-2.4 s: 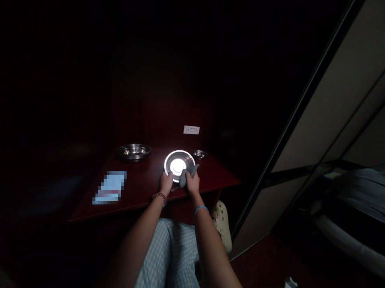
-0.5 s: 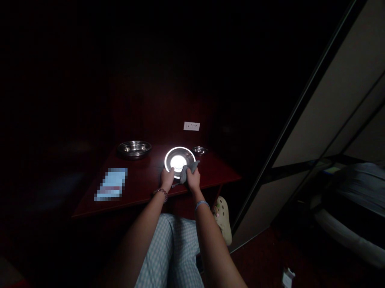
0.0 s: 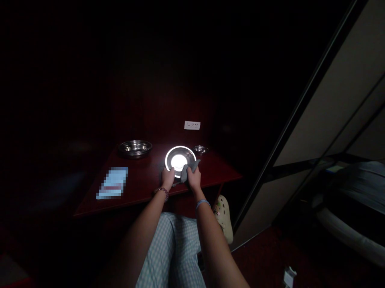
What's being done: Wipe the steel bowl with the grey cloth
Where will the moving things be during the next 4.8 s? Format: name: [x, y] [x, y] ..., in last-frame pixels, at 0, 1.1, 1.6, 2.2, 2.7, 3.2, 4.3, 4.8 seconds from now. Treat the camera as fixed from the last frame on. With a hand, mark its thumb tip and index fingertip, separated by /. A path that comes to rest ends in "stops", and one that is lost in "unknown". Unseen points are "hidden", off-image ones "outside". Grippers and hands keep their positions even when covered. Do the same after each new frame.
steel bowl: [180, 162] [182, 162] [184, 164] [187, 168] [187, 166] [188, 165] [188, 166] [181, 162]
grey cloth: [188, 170] [190, 169] [204, 162] [189, 168] [188, 166] [191, 166] [190, 176] [196, 164]
right hand: [188, 167]/[189, 163] [191, 167]/[192, 164] [206, 158]/[204, 156] [192, 170]/[193, 165] [183, 174]/[186, 169] [176, 171]/[178, 164] [182, 198]/[181, 178] [203, 162]/[199, 160]

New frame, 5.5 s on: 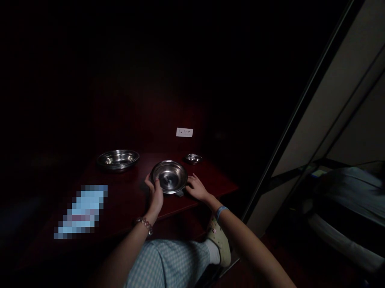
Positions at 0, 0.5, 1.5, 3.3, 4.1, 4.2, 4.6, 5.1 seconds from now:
steel bowl: [169, 178] [175, 182] [175, 183] [191, 158] stops
small steel bowl: [192, 158] [193, 158] [176, 176] [191, 156] stops
left hand: [154, 178]/[149, 173] [167, 181]/[158, 177] [161, 177]/[166, 177] [171, 185]/[172, 183] [174, 186]/[175, 181] [168, 182]/[170, 176] [125, 165]/[126, 166] [122, 161]/[119, 161]
right hand: [183, 186]/[179, 182] [195, 165]/[192, 159] [181, 186]/[183, 187] [194, 162]/[193, 163] [173, 182]/[171, 177] [175, 182]/[174, 177] stops

